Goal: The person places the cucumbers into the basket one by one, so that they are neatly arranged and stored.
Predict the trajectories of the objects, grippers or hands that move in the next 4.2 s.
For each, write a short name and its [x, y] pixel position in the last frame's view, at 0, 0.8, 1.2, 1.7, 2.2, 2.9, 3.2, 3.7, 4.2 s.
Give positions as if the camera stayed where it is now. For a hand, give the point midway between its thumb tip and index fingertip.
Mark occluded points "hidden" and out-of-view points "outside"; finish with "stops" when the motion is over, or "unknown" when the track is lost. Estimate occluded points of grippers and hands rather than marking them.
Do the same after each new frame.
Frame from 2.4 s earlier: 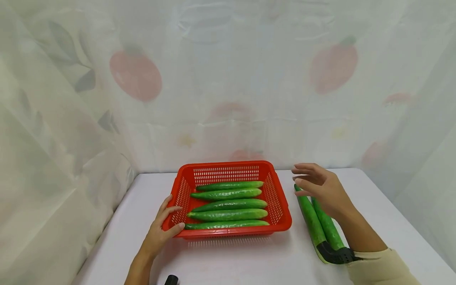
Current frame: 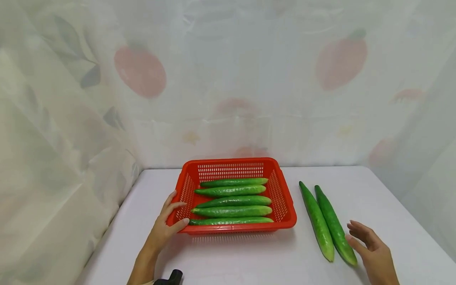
green cucumber: [333, 224] [333, 220] [337, 218] [346, 215] [350, 201] [329, 178] [316, 169] [285, 164] [264, 162]
right hand: [344, 229] [341, 236] [348, 237] [364, 230] [370, 218] [354, 195] [341, 184] [310, 172] [289, 166]

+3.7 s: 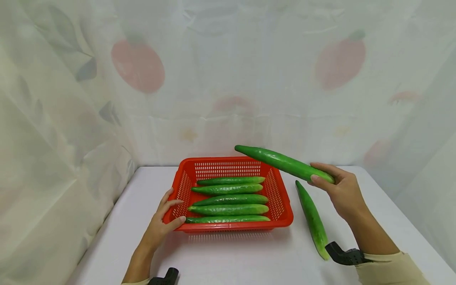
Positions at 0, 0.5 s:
green cucumber: [284, 162] [262, 160]
right hand: [308, 171] [287, 165]

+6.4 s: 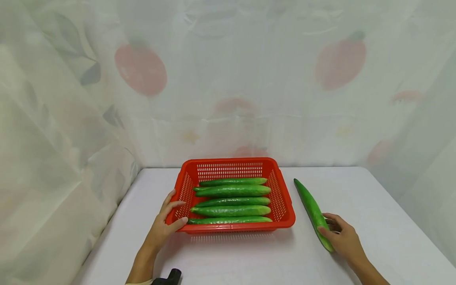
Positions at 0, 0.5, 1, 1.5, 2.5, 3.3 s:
green cucumber: [315, 214] [314, 211] [322, 207] [327, 195] [298, 172] [255, 180]
right hand: [315, 222] [319, 222] [331, 216] [341, 205] [318, 178] [276, 179]

